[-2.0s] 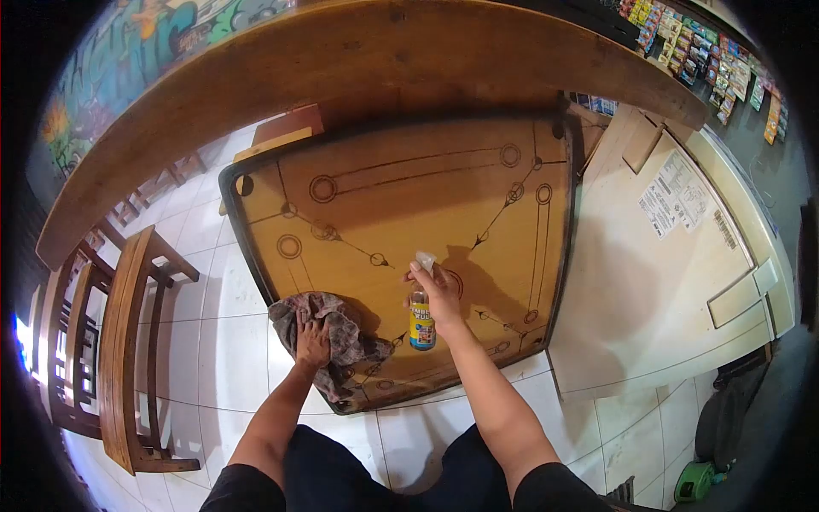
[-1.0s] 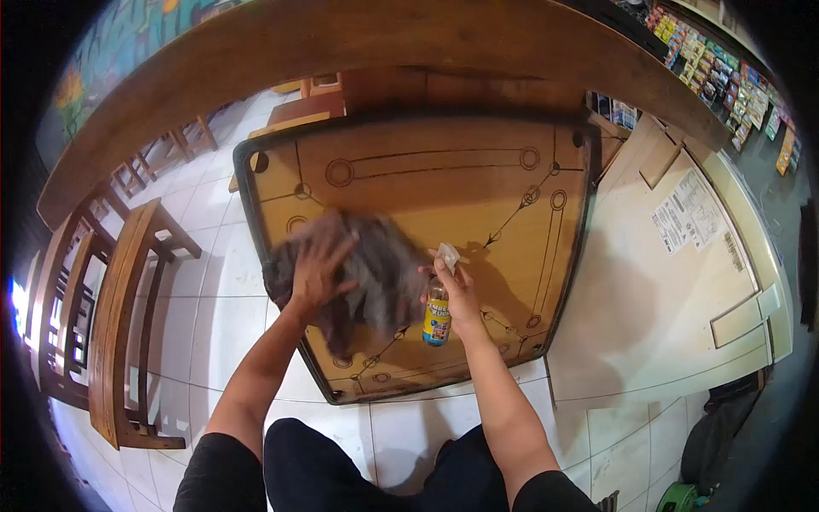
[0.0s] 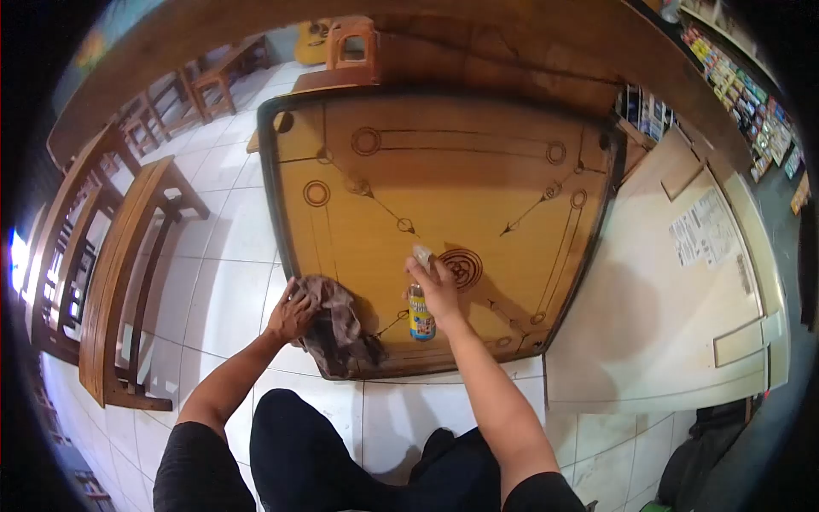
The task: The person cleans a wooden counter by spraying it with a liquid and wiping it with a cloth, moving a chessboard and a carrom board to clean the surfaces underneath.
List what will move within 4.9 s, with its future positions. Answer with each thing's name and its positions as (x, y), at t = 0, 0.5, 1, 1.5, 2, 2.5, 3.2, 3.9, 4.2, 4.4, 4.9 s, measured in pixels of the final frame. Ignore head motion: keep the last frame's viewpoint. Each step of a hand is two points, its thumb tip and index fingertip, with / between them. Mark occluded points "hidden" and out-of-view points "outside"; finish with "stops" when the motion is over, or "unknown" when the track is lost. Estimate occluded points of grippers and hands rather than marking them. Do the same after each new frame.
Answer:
gray-brown cloth: (330, 324) (355, 228) (413, 161) (329, 168) (413, 311) (446, 227) (429, 279) (526, 213) (480, 334) (435, 344) (548, 290)
spray bottle with yellow label: (421, 305) (471, 207) (520, 203) (497, 165) (521, 254) (516, 308) (503, 334) (592, 268) (577, 315) (571, 330) (570, 358)
left hand: (315, 318)/(324, 293) (368, 202)/(348, 168) (441, 134)/(430, 96) (357, 139)/(329, 103) (420, 314)/(439, 289) (460, 230)/(466, 187) (437, 292)/(438, 260) (536, 206)/(543, 171) (493, 353)/(509, 339) (435, 347)/(458, 337) (567, 307)/(576, 278)
right hand: (414, 259)/(411, 256) (477, 148)/(465, 158) (514, 143)/(512, 141) (500, 102)/(490, 122) (527, 204)/(517, 209) (531, 269)/(522, 264) (509, 298)/(500, 296) (619, 231)/(605, 228) (600, 280)/(588, 277) (590, 295)/(579, 295) (594, 329)/(582, 331)

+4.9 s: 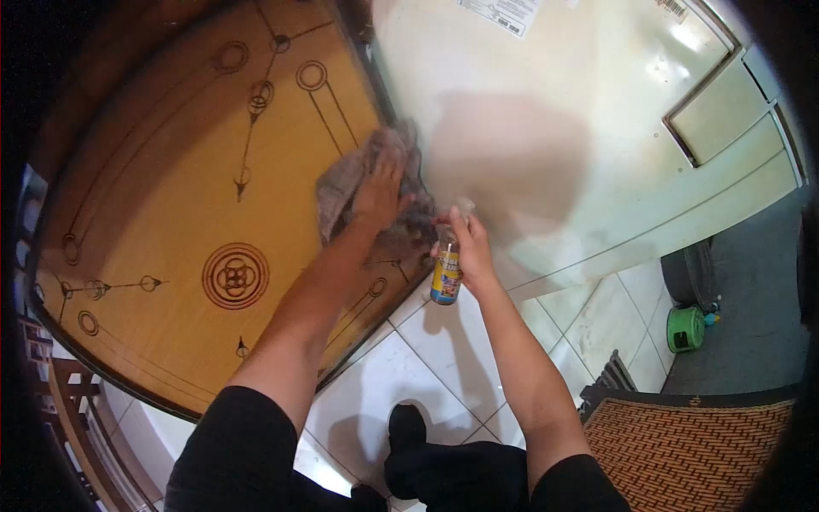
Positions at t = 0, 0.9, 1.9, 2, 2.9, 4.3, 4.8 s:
gray-brown cloth: (376, 195) (304, 120) (326, 100) (297, 86) (389, 265) (107, 321) (109, 397)
spray bottle with yellow label: (448, 264) (393, 139) outside outside (431, 230) (88, 290) (64, 345)
left hand: (414, 196)/(402, 156) (325, 124)/(330, 79) (330, 34)/(337, 11) (305, 21)/outside (394, 248)/(409, 226) (79, 324)/(71, 306) (99, 427)/(95, 394)
right hand: (454, 207)/(443, 217) (378, 63)/(383, 72) outside outside (424, 170)/(423, 175) (43, 272)/(60, 250) unknown

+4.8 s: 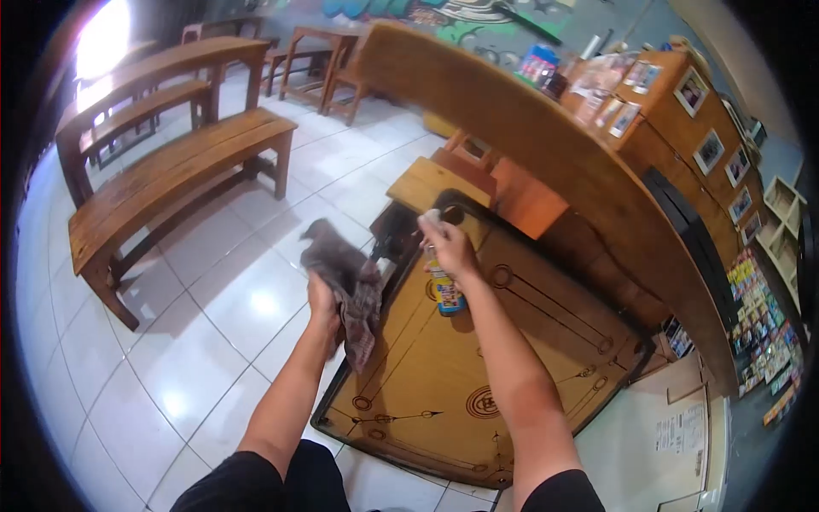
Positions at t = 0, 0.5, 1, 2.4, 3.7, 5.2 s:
gray-brown cloth: (346, 284) (397, 254) (410, 249) (332, 401) (249, 339) hidden
spray bottle with yellow label: (443, 276) (450, 281) (462, 265) (397, 373) (545, 449) hidden
left hand: (306, 261)/(332, 254) (396, 231)/(408, 227) (427, 250)/(413, 224) (334, 386)/(334, 376) (204, 333)/(233, 325) unknown
right hand: (423, 219)/(425, 239) (436, 225)/(438, 244) (454, 210)/(454, 221) (374, 336)/(376, 340) (528, 433)/(504, 402) unknown

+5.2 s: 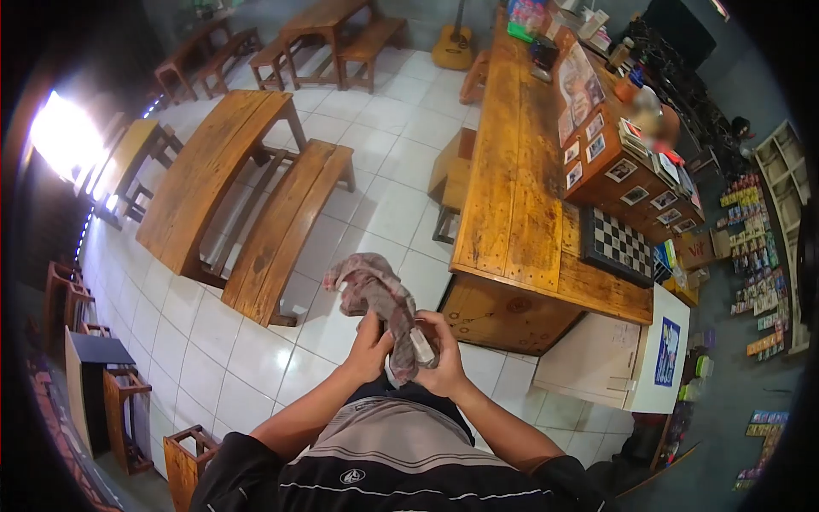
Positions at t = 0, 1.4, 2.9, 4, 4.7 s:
gray-brown cloth: (380, 305) (372, 123) (496, 143) (498, 201) (511, 214)
spray bottle with yellow label: (424, 347) (471, 220) (514, 213) (526, 263) (516, 258)
left hand: (394, 329)/(392, 304) (402, 148)/(409, 136) (495, 156)/(511, 144) (474, 207)/(501, 204) (485, 230)/(519, 236)
right hand: (399, 364)/(414, 316) (515, 200)/(499, 195) (545, 215)/(535, 219) (555, 264)/(541, 263) (552, 263)/(542, 265)

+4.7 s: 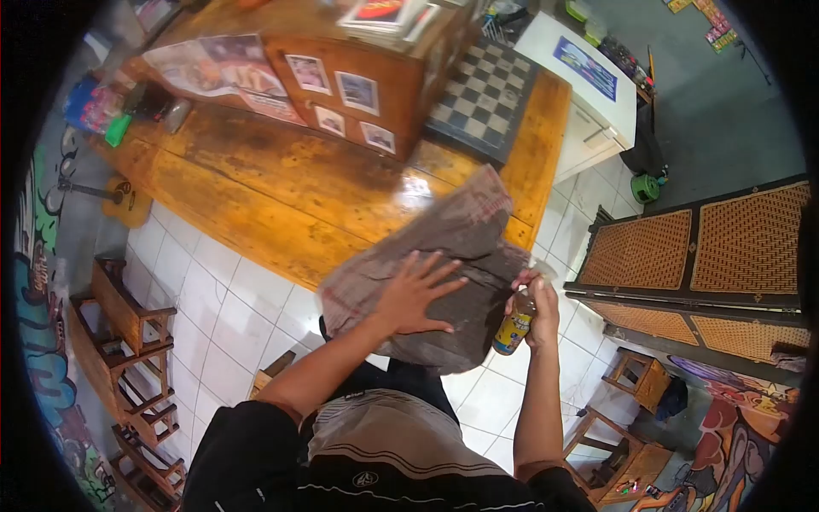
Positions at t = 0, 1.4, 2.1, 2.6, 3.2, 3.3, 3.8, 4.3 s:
gray-brown cloth: (429, 275) (461, 285) (354, 244) (232, 180) (253, 204) (262, 204) (308, 243) (354, 256)
spray bottle with yellow label: (517, 319) (518, 366) (430, 293) (305, 233) (354, 253) (375, 266) (420, 286) (454, 294)
left hand: (453, 329)/(466, 278) (490, 336)/(488, 292) (347, 296)/(356, 244) (232, 204)/(222, 161) (276, 234)/(270, 184) (297, 230)/(290, 188) (316, 260)/(306, 206) (411, 294)/(410, 235)
right hand: (541, 277)/(524, 272) (545, 335)/(530, 336) (447, 242)/(441, 235) (308, 184)/(317, 190) (362, 204)/(366, 208) (388, 217)/(386, 224) (425, 238)/(417, 246) (479, 252)/(462, 258)

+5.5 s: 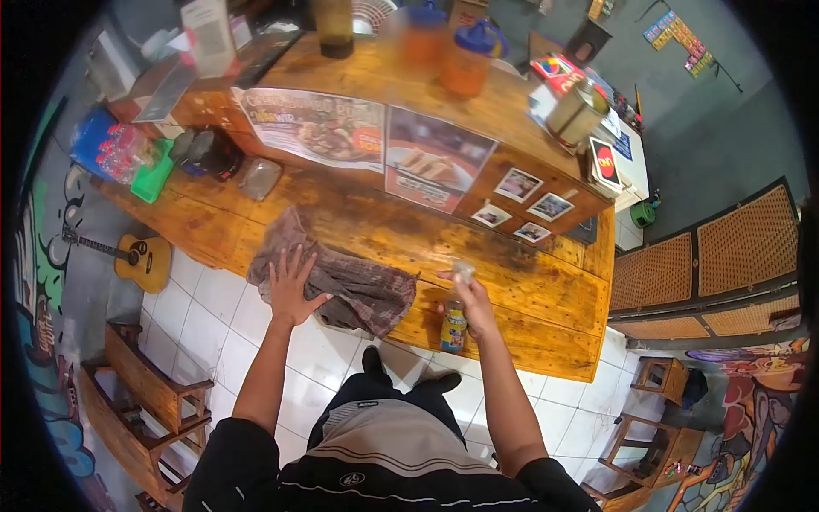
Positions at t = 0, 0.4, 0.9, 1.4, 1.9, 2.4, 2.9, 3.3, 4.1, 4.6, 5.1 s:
gray-brown cloth: hidden (326, 269) (372, 292) (333, 271) (412, 299) (476, 311) (556, 329) (536, 325) (520, 338) (382, 293) (292, 254)
spray bottle with yellow label: (454, 317) (448, 316) (463, 324) (468, 341) (539, 367) (578, 379) (599, 391) (599, 364) (587, 367) (480, 322) (385, 275)
right hand: (458, 273)/(448, 277) (460, 271)/(449, 269) (483, 279)/(471, 280) (481, 300)/(468, 304) (553, 339)/(547, 326) (593, 356)/(582, 347) (622, 372)/(610, 361) (619, 339)/(606, 338) (605, 343)/(591, 332) (483, 279)/(474, 286) (390, 233)/(384, 243)

